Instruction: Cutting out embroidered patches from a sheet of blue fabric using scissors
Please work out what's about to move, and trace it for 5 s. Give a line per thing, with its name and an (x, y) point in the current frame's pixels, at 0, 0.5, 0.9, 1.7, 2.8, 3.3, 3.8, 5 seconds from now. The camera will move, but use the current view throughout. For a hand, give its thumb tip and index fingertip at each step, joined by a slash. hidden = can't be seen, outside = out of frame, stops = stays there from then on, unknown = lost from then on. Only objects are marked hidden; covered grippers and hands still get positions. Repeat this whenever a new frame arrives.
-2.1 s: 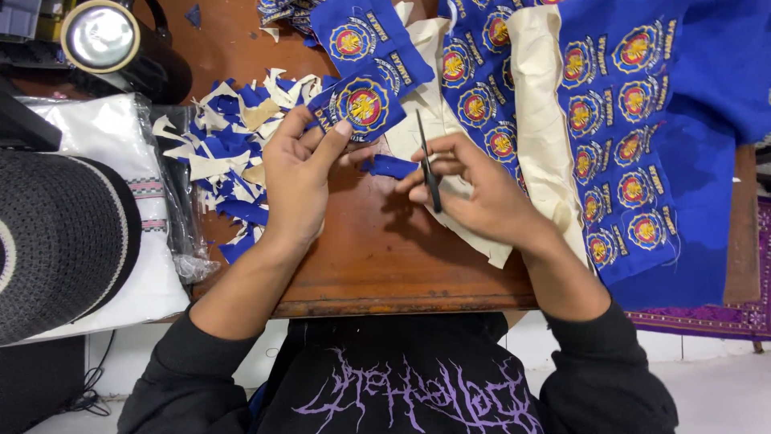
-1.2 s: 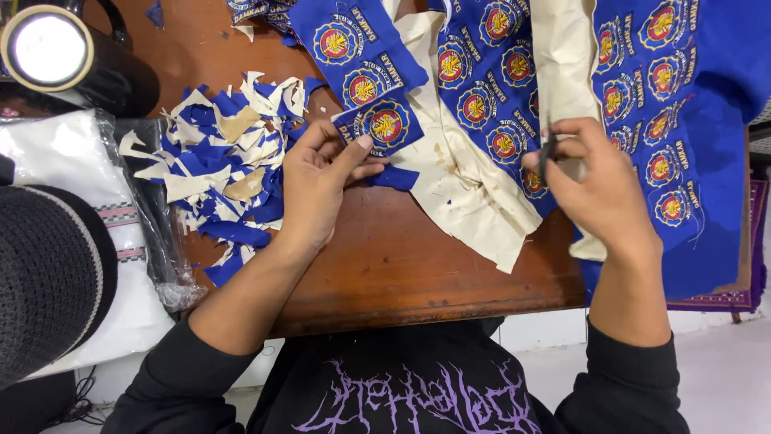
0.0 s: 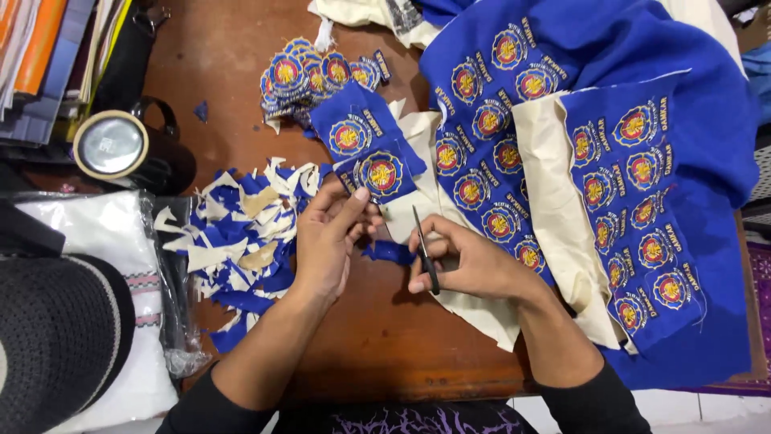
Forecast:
black-handled scissors: (425, 251) (443, 248) (469, 210) (467, 223) (444, 258) (438, 252) stops
blue fabric piece with one embroidered emblem: (379, 176) (385, 176) (414, 204) (403, 196) (411, 200) (407, 194) (412, 197) (414, 201)
left hand: (364, 194)/(362, 189) (367, 195)/(368, 193) (394, 211)/(394, 210) (388, 211)/(390, 223) (388, 217)/(390, 232) (385, 215)/(386, 228) (390, 218)/(391, 232) (393, 218)/(393, 233)
right hand: (409, 291)/(408, 251) (419, 279)/(424, 253) (431, 218)/(451, 200) (437, 217)/(458, 201) (440, 295)/(435, 255) (432, 282)/(431, 249) (433, 281)/(429, 245) (429, 282)/(422, 252)

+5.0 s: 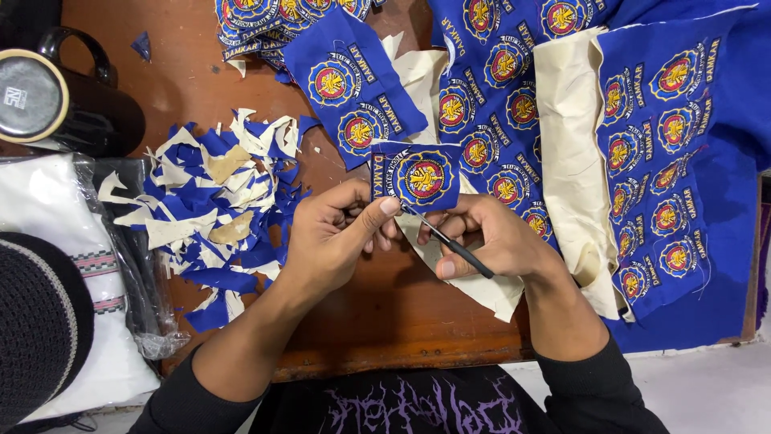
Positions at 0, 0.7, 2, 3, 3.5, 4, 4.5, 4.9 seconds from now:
black-handled scissors: (446, 240) (433, 242) (424, 238) stops
blue fabric piece with one embroidered emblem: (419, 178) (414, 188) (403, 181) (403, 188) (400, 182) (403, 187) stops
left hand: (393, 201)/(392, 218) (392, 200)/(400, 182) (367, 176)/(389, 173) stops
right hand: (434, 275)/(425, 235) (419, 278)/(424, 241) (411, 266)/(409, 240) (419, 269)/(414, 244) (413, 268)/(402, 236) (420, 273)/(412, 246) (418, 273)/(415, 247) (423, 273)/(419, 248)

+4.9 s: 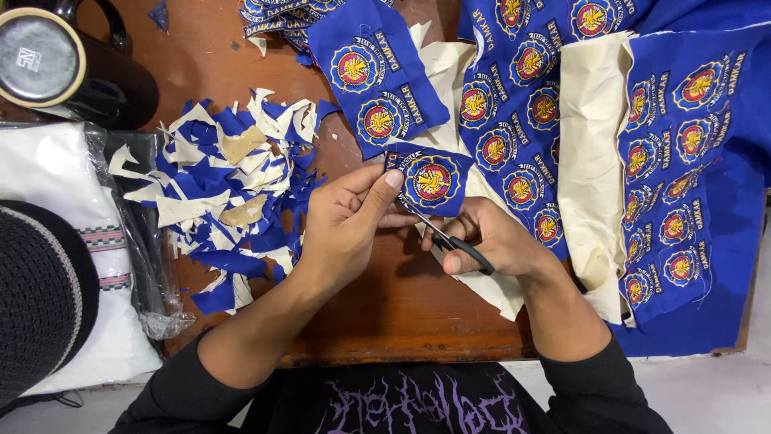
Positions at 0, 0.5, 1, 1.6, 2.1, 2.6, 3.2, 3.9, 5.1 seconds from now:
black-handled scissors: (441, 235) (441, 236) (439, 236) (440, 239) (435, 248) (481, 197) (488, 194) (510, 182) (474, 202)
blue fabric piece with one embroidered emblem: (429, 181) (430, 183) (429, 183) (429, 185) (421, 178) (406, 155) (426, 165) (424, 174) (421, 163)
left hand: (395, 172)/(412, 163) (396, 174)/(412, 166) (395, 174)/(411, 164) (398, 174)/(414, 166) (390, 170)/(404, 164) (387, 165)/(386, 147) (405, 183)/(400, 167) (417, 198)/(408, 186) (467, 266)/(464, 168)
right hand: (440, 268)/(435, 243) (436, 269)/(431, 248) (434, 272)/(429, 248) (432, 270)/(428, 243) (429, 281)/(424, 256) (430, 212)/(445, 177) (435, 206)/(463, 169) (453, 193)/(473, 167) (428, 219)/(443, 189)

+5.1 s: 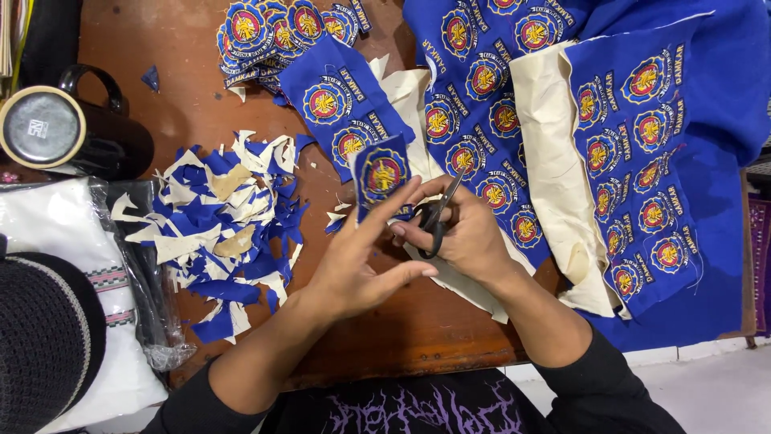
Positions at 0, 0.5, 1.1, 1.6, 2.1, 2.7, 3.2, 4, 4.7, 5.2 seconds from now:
black-handled scissors: (438, 209) (434, 207) (423, 199) (415, 197) (410, 210) (422, 234) (412, 238) (406, 239) (400, 243) (394, 250)
blue fabric piece with one embroidered emblem: (382, 177) (382, 175) (360, 172) (349, 174) (345, 178) (355, 185) (362, 192) (357, 208) (352, 212) (346, 214)
left hand: (432, 267)/(413, 176) (424, 261)/(415, 182) (391, 233)/(392, 185) (357, 202)/(341, 173) (346, 188)/(350, 177) (357, 201)/(361, 197) (372, 205)/(366, 208) (375, 220)/(366, 208) (368, 222)/(361, 210) (371, 230)/(367, 224)
right hand: (398, 229)/(410, 200) (397, 247)/(405, 209) (404, 229)/(401, 179) (402, 225)/(400, 184) (407, 246)/(404, 191) (421, 270)/(402, 221) (416, 277)/(391, 230) (417, 276)/(390, 240) (403, 278)/(386, 236) (401, 281)/(385, 248)

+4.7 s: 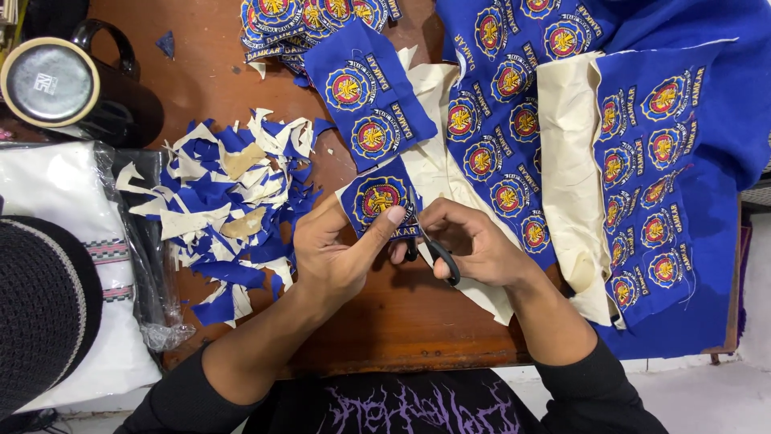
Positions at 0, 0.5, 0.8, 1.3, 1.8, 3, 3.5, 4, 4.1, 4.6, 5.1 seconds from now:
left hand: (396, 215)/(389, 202) (400, 223)/(396, 216) (400, 215)/(395, 215) (404, 220)/(399, 211) (395, 212)/(392, 207) (389, 208)/(388, 213) stops

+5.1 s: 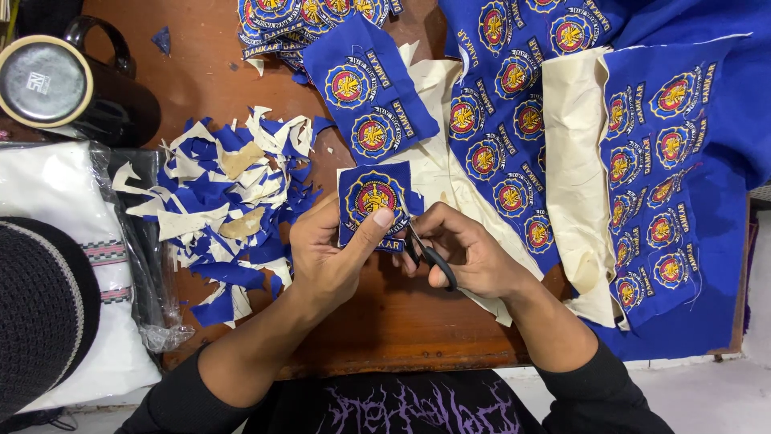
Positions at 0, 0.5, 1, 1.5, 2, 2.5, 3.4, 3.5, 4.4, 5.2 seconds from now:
black-handled scissors: (419, 242) (432, 249) (436, 251) (434, 247) (431, 247) (430, 248) (430, 246) (430, 247) (438, 261) (435, 257)
blue fabric piece with one embroidered emblem: (375, 204) (385, 213) (391, 215) (389, 213) (387, 213) (386, 213) (385, 218) (384, 216) (390, 231) (389, 230)
left hand: (387, 213)/(385, 215) (399, 222)/(395, 225) (405, 226)/(398, 223) (403, 227)/(399, 220) (400, 225)/(397, 216) (399, 224)/(399, 224) (401, 225)/(402, 225) (397, 216)/(399, 214) (398, 233)/(398, 243) (397, 232)/(397, 242)
right hand: (432, 283)/(411, 242) (444, 291)/(417, 243) (440, 291)/(413, 236) (444, 289)/(426, 239) (443, 286)/(426, 240) (440, 284)/(424, 239) (435, 277)/(422, 236) (437, 280)/(423, 236) (448, 298)/(425, 244) (439, 291)/(424, 241)

